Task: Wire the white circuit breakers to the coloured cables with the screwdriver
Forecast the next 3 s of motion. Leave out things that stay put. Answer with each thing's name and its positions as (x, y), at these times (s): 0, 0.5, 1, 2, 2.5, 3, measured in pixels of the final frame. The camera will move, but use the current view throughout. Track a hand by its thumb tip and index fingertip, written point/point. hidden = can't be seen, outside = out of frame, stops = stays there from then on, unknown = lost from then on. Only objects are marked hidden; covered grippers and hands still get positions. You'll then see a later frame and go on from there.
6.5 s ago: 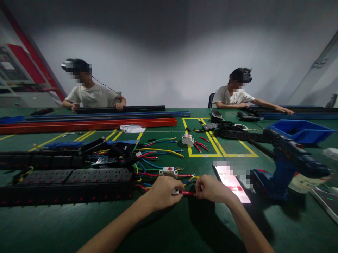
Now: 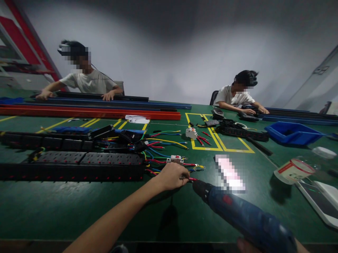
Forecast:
blue cordless screwdriver: hidden (228, 159) (205, 140) (208, 138) stops

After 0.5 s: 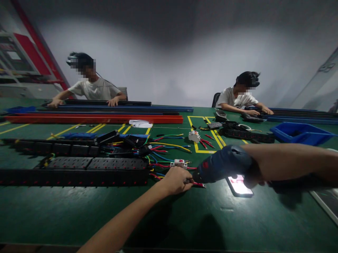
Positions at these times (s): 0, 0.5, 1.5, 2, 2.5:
blue cordless screwdriver: (232, 163) (208, 145) (211, 142) stops
right hand: (254, 180)/(235, 177) (222, 154)/(213, 150) (205, 154)/(215, 153) (213, 155)/(217, 149) (223, 160)/(224, 152)

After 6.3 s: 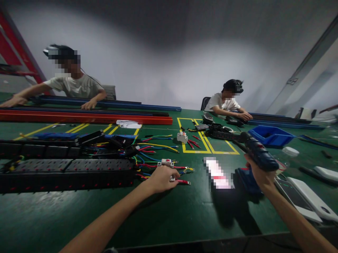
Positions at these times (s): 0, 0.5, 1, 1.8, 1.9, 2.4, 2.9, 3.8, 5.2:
white circuit breaker with blue switch: (171, 179) (171, 179) (169, 180) (165, 178) (165, 178) (165, 178) (165, 178) (167, 174) (168, 169)
short red cable with metal lug: (183, 182) (183, 182) (183, 182) (183, 182) (183, 182) (183, 182) (183, 182) (178, 175) hidden
left hand: (178, 181)/(179, 177) (178, 181)/(179, 178) (179, 182)/(180, 174) (83, 178)/(72, 159) (82, 179)/(74, 161) (89, 176)/(79, 159) (89, 176)/(76, 157) (158, 178)/(161, 171) (200, 177)/(198, 149)
right hand: (245, 154)/(248, 162) (248, 155)/(250, 159) (250, 178)/(272, 172) (185, 183)/(180, 177) (183, 181)/(178, 178) (180, 177)/(176, 176) (180, 178)/(176, 175) (182, 177)/(177, 174) (184, 149)/(187, 138)

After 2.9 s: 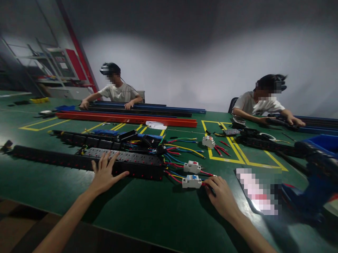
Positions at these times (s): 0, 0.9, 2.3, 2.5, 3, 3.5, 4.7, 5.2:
white circuit breaker with blue switch: (192, 182) (194, 181) (199, 177) (199, 177) (199, 177) (199, 177) (199, 177) hidden
left hand: (126, 169)/(118, 152) (184, 183)/(188, 176) (238, 193)/(237, 160) (237, 206)/(236, 176) (233, 213)/(239, 187) (231, 210)/(238, 187) (194, 160)/(222, 163) (193, 163)/(220, 176)
right hand: (208, 187)/(203, 183) (210, 187)/(205, 183) (218, 158)/(220, 145) (217, 170)/(211, 162) (219, 181)/(210, 176) (218, 180)/(209, 177) (217, 169)/(204, 171) unknown

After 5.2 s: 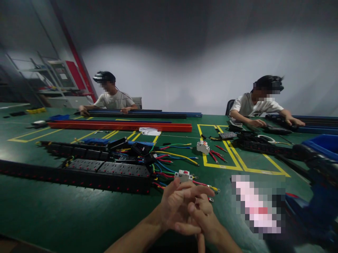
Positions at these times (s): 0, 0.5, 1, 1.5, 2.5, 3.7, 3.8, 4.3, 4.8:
left hand: (177, 175)/(207, 190) (178, 178)/(207, 203) (177, 177)/(208, 202) (175, 169)/(197, 181) (177, 170)/(201, 182) (176, 169)/(197, 177) stops

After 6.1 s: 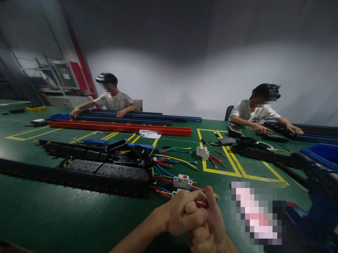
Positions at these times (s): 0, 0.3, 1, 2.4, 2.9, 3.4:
left hand: (205, 214)/(212, 206) (202, 214)/(208, 204) (197, 198)/(206, 197) unknown
right hand: (206, 186)/(198, 215) (204, 187)/(196, 216) (177, 238)/(166, 215) (155, 239)/(153, 234) (156, 242)/(152, 238) (153, 244)/(151, 237)

